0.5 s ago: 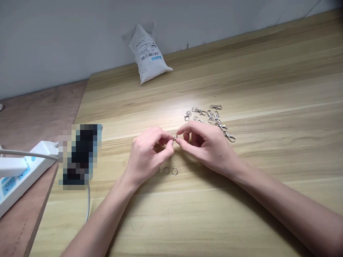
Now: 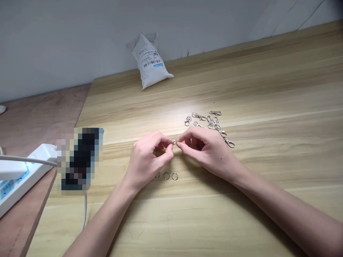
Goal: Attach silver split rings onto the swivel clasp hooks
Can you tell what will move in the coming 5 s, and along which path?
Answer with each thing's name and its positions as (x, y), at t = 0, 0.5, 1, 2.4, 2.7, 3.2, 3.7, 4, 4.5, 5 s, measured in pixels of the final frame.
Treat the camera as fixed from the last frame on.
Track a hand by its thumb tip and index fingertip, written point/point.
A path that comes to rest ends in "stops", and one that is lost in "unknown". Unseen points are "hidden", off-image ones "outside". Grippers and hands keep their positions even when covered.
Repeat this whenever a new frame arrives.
silver split ring: (175, 143) (176, 143) (175, 142) (171, 138) (171, 138) (165, 136) (160, 135) hidden hidden hidden
silver swivel clasp hook: (188, 121) (188, 121) (188, 121) (188, 121) (188, 121) (187, 117) (175, 135) (175, 135) (179, 134) (172, 123)
silver swivel clasp hook: (193, 129) (193, 129) (193, 129) (193, 129) (193, 129) (193, 129) (193, 129) (193, 129) (193, 129) (183, 145)
left hand: (170, 146)/(172, 148) (171, 147)/(174, 148) (169, 147)/(172, 147) (136, 127)/(138, 126) (155, 135)/(157, 131) (168, 147)/(175, 141) (158, 140)/(162, 138) (167, 145)/(173, 133) (172, 148)/(178, 136) (178, 148)/(180, 142)
right hand: (180, 144)/(182, 148) (180, 146)/(179, 146) (181, 147)/(174, 142) (201, 118)/(201, 118) (215, 104)/(214, 107) (186, 142)/(183, 145) (191, 137)/(188, 140) (186, 138)/(184, 141) (193, 124)/(193, 128) (187, 136)/(186, 141)

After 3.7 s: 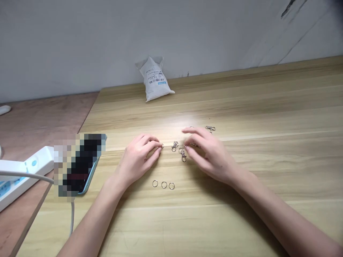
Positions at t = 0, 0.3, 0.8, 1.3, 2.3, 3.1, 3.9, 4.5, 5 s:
silver split ring: (161, 146) hidden hidden hidden (174, 150) hidden (170, 157) (173, 154) (173, 150)
silver swivel clasp hook: (175, 146) (175, 146) (178, 145) (172, 135) stops
silver swivel clasp hook: (183, 155) (183, 155) (183, 155) (182, 156) hidden (171, 147) stops
silver swivel clasp hook: (197, 145) (197, 145) (197, 145) (197, 145) (197, 145) (197, 145) (184, 143) (179, 149) (178, 148)
left hand: (159, 150)/(162, 149) (166, 155)/(172, 145) (171, 158)/(177, 148) (177, 159)/(179, 154) (172, 154)/(174, 155) (175, 158)/(175, 156) (167, 157)/(167, 158) (171, 155)/(169, 158) (170, 153)/(170, 156)
right hand: (189, 149)/(186, 152) (184, 150)/(182, 153) (191, 138)/(190, 142) (185, 148)/(184, 153) (190, 141)/(186, 142) (195, 134)/(193, 136) (187, 143)/(185, 145) (183, 149)/(181, 154) (184, 149)/(180, 153)

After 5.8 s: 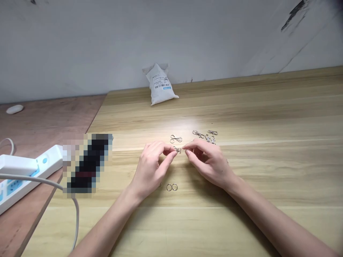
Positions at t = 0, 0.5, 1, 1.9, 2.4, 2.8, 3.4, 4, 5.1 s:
silver swivel clasp hook: (174, 148) (174, 148) (174, 148) (174, 148) (174, 148) (174, 148) (173, 148) (165, 137) hidden
silver swivel clasp hook: (181, 150) (181, 156) (182, 155) (179, 159) (179, 157) (178, 151) (177, 155) stops
left hand: (175, 153)/(175, 155) (176, 157)/(177, 158) (176, 156)/(177, 159) (174, 158)/(177, 158) (173, 155)/(177, 158) (168, 150)/(167, 152) (170, 151)/(171, 148) (170, 138)/(171, 136) (172, 147)/(176, 147)
right hand: (189, 152)/(183, 150) (184, 157)/(179, 161) (185, 156)/(182, 164) (181, 161)/(172, 160) (182, 155)/(183, 169) (182, 154)/(181, 165) (193, 145)/(193, 147) (192, 153)/(191, 155) (188, 155)/(184, 156)

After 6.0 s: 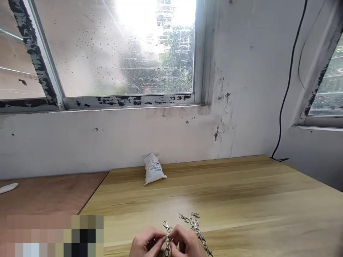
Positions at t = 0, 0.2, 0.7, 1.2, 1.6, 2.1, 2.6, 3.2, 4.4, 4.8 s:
left hand: (167, 236)/(168, 241) (166, 233)/(166, 237) (164, 234)/(167, 235) (162, 232)/(164, 236) (165, 235)/(166, 238) (168, 243)/(166, 245) (168, 240)/(169, 239) (164, 236)/(168, 232) (167, 240)/(169, 239) (166, 236)/(169, 235)
right hand: (171, 248)/(169, 243) (171, 243)/(170, 246) (177, 231)/(174, 234) (176, 234)/(174, 238) (176, 236)/(175, 241) (174, 243)/(172, 246) (173, 246)/(170, 249) (174, 240)/(173, 247) (175, 236)/(173, 242) (175, 236)/(173, 244)

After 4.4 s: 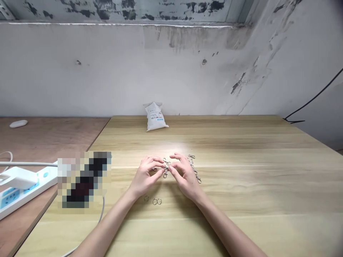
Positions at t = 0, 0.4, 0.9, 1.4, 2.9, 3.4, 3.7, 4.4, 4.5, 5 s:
silver split ring: (146, 198) (146, 198) (146, 198) (146, 198) (146, 198) (146, 198) (143, 198) (155, 180) (157, 177) (165, 166)
silver swivel clasp hook: (191, 156) (191, 156) (191, 156) (191, 156) (191, 156) (190, 155) (189, 154) (186, 152) (186, 152) (174, 157)
left hand: (164, 170)/(165, 169) (163, 168)/(165, 168) (159, 167)/(161, 171) (160, 168)/(165, 169) (151, 176)/(156, 173) (137, 202)/(140, 200) (140, 199)/(141, 202) (140, 196)/(140, 200) (142, 195)/(140, 199) (165, 166)/(164, 170)
right hand: (171, 168)/(168, 172) (171, 168)/(169, 173) (170, 170)/(168, 173) (171, 169)/(166, 172) (197, 156)/(196, 157) (197, 157)/(198, 164) (196, 160)/(196, 169) (192, 153)/(193, 158) (190, 152)/(193, 156) (176, 160)/(176, 164)

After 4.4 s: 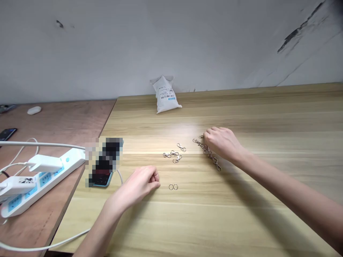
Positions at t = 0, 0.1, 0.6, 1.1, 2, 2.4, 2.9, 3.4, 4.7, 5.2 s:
silver split ring: (170, 167) (171, 165) (180, 153) (178, 152) (180, 153) (178, 152) (183, 158) (184, 163) (184, 160) (182, 159)
silver swivel clasp hook: (203, 136) (203, 136) (190, 144) (186, 151) (184, 153) (183, 153) (184, 159) (185, 164) (186, 161) (184, 160)
left hand: (156, 182)/(156, 185) (157, 181)/(156, 184) (180, 154)/(179, 157) (178, 154)/(179, 152) (178, 155)/(180, 153) (176, 152)/(177, 152) (181, 158)/(183, 158) (183, 162)/(185, 163) (181, 161)/(185, 162) (180, 159)/(183, 160)
right hand: (210, 137)/(211, 143) (208, 136)/(210, 141) (193, 147)/(193, 151) (191, 153)/(189, 154) (189, 156)/(187, 157) (189, 155)/(187, 156) (187, 162)/(182, 157) (188, 166)/(183, 168) (189, 163)/(187, 166) (187, 161)/(186, 162)

